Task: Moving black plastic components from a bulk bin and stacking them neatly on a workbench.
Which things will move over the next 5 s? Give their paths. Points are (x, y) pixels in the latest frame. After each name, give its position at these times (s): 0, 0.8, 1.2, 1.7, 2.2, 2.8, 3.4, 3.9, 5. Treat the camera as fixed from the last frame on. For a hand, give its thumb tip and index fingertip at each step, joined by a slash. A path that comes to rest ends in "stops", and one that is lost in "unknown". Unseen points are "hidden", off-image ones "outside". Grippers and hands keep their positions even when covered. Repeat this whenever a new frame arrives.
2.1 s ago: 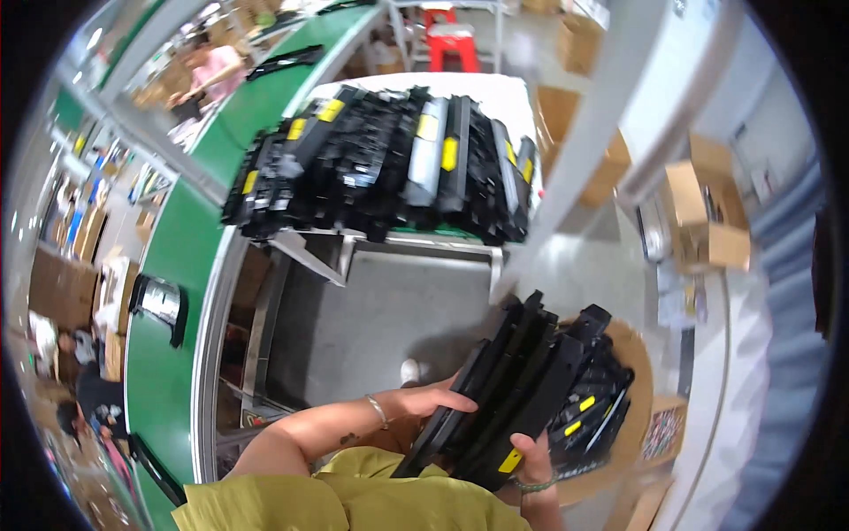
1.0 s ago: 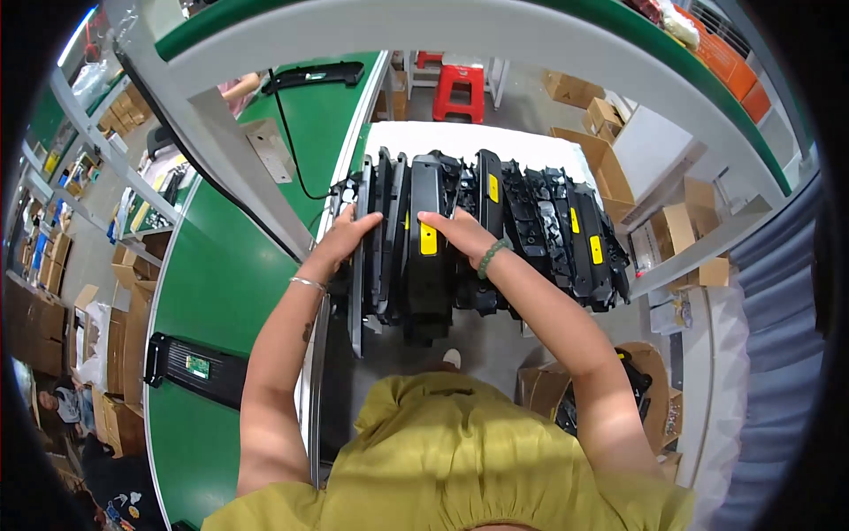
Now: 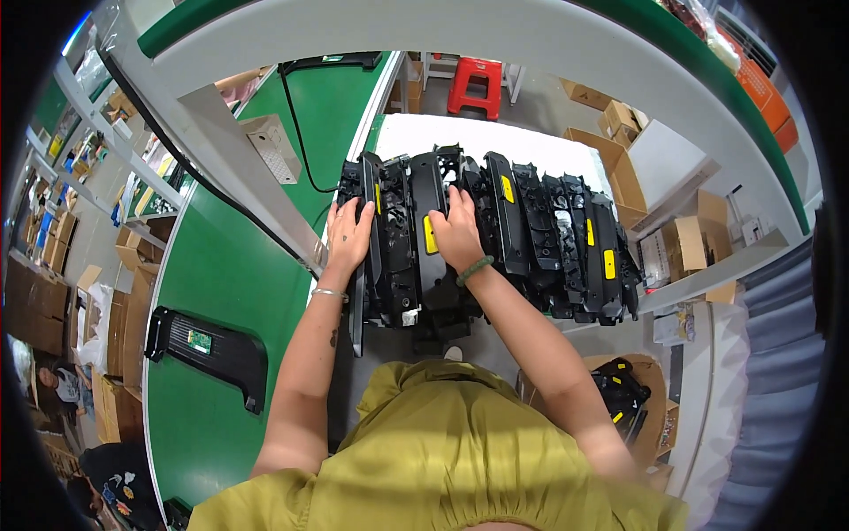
bundle of black plastic components: (405, 239) (391, 254) (389, 257) (378, 250) (390, 241) (394, 236) (401, 226) (501, 271) hidden
left hand: (371, 207)/(354, 199) (381, 342)/(351, 321) (373, 346)/(347, 318) (345, 330)/(319, 304) (390, 316)/(351, 282) (423, 329)/(403, 282) (455, 354)/(471, 305) (507, 426)/(542, 414) (553, 446)/(534, 439)
right hand: (435, 211)/(454, 189) (344, 158)/(335, 154) (345, 174)/(344, 176) (342, 182)/(342, 187) (356, 161)/(368, 165) (382, 163)/(379, 161) (449, 155)/(447, 149) (497, 438)/(498, 435) (563, 459)/(560, 465)

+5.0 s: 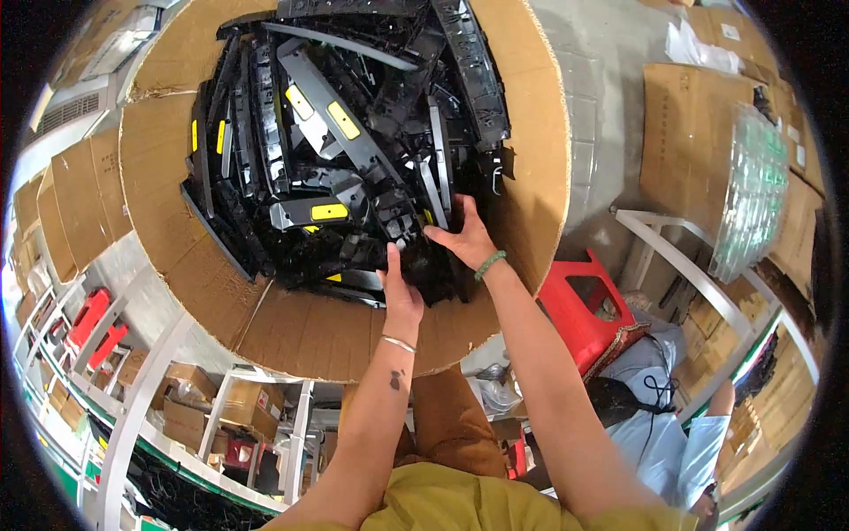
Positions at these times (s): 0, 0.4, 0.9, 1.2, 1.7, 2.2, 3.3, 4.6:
bundle of black plastic components: (422, 232) (417, 243) (326, 215) (350, 230) (379, 284) (374, 248) (373, 273) (410, 261)
left hand: (400, 248)/(395, 249) (426, 255)/(379, 238) (310, 223)/(307, 200) (345, 238)/(331, 206) (360, 288)/(358, 260) (364, 240)/(348, 209) (373, 287)/(383, 251) (389, 293)/(389, 243)
right hand: (430, 227)/(458, 192) (428, 265)/(440, 215) (348, 261)/(360, 193) (356, 253)/(402, 199) (419, 262)/(434, 246) (442, 246)/(463, 233) (456, 177)/(492, 149) (423, 271)/(449, 222)

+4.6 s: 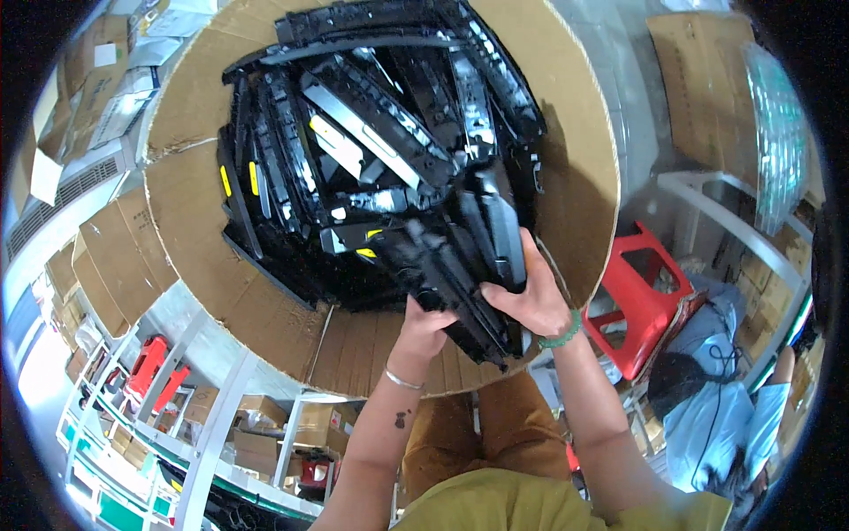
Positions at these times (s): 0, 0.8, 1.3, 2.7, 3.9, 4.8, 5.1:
bundle of black plastic components: (464, 272) (381, 77) (278, 211) (363, 159) (344, 97) (412, 364) (342, 491)
left hand: (449, 308)/(439, 257) (355, 46)/(361, 41) (277, 246)/(282, 208) (367, 188)/(308, 176) (275, 60)/(308, 67) outside/(334, 503) outside
right hand: (480, 281)/(496, 226) (370, 34)/(375, 4) (282, 176)/(312, 118) (357, 140)/(383, 105) (333, 28)/(332, 56) (388, 515)/(357, 462) outside

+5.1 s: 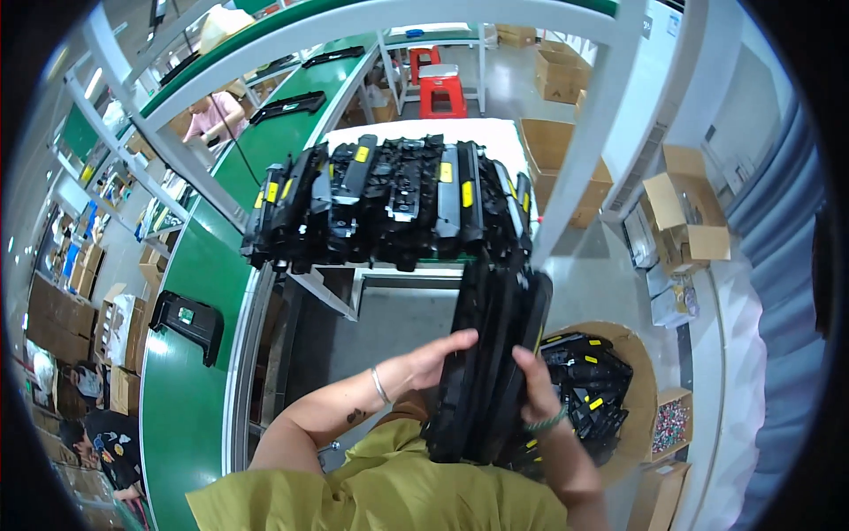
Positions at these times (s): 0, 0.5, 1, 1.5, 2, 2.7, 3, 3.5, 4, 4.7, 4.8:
bundle of black plastic components: (488, 361) (384, 169) (380, 197) (371, 191) (385, 180) (385, 180) hidden hidden hidden hidden hidden
bundle of black plastic components: hidden hidden hidden hidden hidden hidden (529, 440) (548, 444) (588, 449) stops
left hand: (475, 331)/(496, 340) (329, 114)/(360, 125) (345, 155)/(341, 150) (354, 161)/(337, 136) (329, 177)/(329, 141) (488, 385)/(487, 385) (532, 408)/(524, 411) (553, 408)/(549, 410) (594, 446)/(599, 431) (600, 450)/(597, 445) (596, 445)/(594, 443)
right hand: (514, 350)/(510, 331) (372, 113)/(367, 133) (372, 152)/(415, 159) (371, 157)/(403, 139) (399, 187)/(421, 163) (476, 459)/(483, 463) (507, 445)/(527, 453) (546, 460)/(558, 465) (577, 461)/(584, 473) (598, 453)/(592, 454) (596, 450)/(594, 451)

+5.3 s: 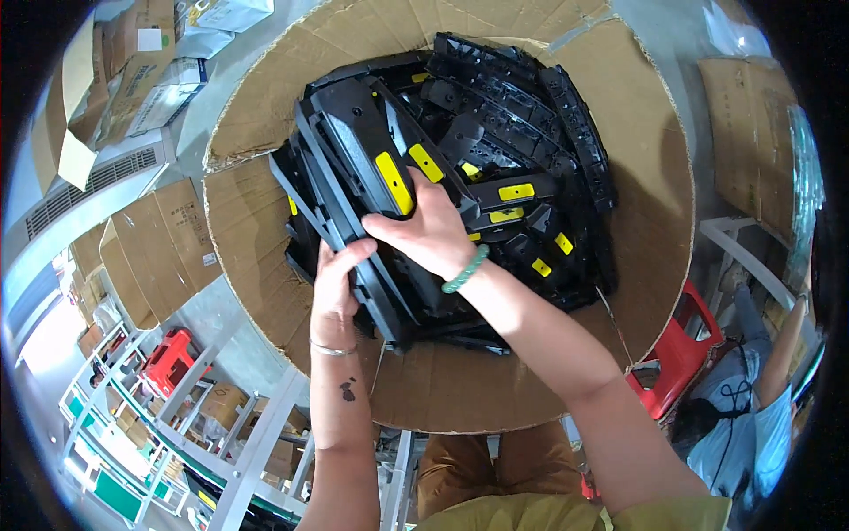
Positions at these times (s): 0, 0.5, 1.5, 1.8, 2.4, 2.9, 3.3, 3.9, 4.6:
bundle of black plastic components: (371, 199) (360, 175) (443, 266) (483, 286) (528, 407) (439, 254) (443, 258) (350, 273) (349, 228)
left hand: (371, 243)/(359, 209) (346, 181)/(323, 157) (445, 278)/(426, 240) (484, 325)/(472, 271) (533, 408)/(524, 363) (449, 270)/(452, 252) (440, 268)/(450, 250) (334, 286)/(353, 240) (337, 243)/(356, 213)
right hand: (372, 219)/(388, 186) (360, 153)/(435, 101) (459, 270)/(467, 235) (490, 310)/(516, 253) (530, 409)/(556, 376) (428, 262)/(451, 200) (450, 259)/(441, 214) (332, 284)/(346, 212) (331, 213)/(360, 140)

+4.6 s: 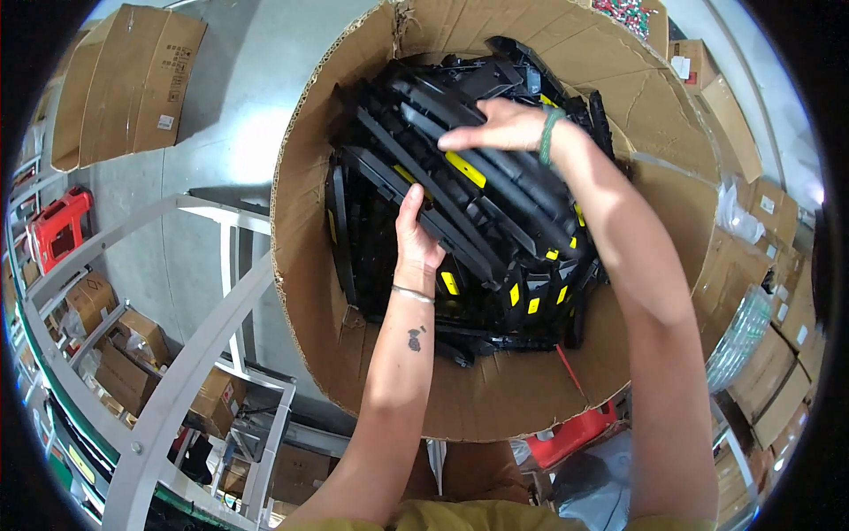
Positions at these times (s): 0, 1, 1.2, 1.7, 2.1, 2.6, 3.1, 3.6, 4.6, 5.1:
bundle of black plastic components: (451, 179) outside outside hidden (144, 519) (147, 522) outside outside stops
left hand: (414, 183)/(439, 167) outside outside unknown
right hand: (451, 153)/(483, 107) outside outside unknown

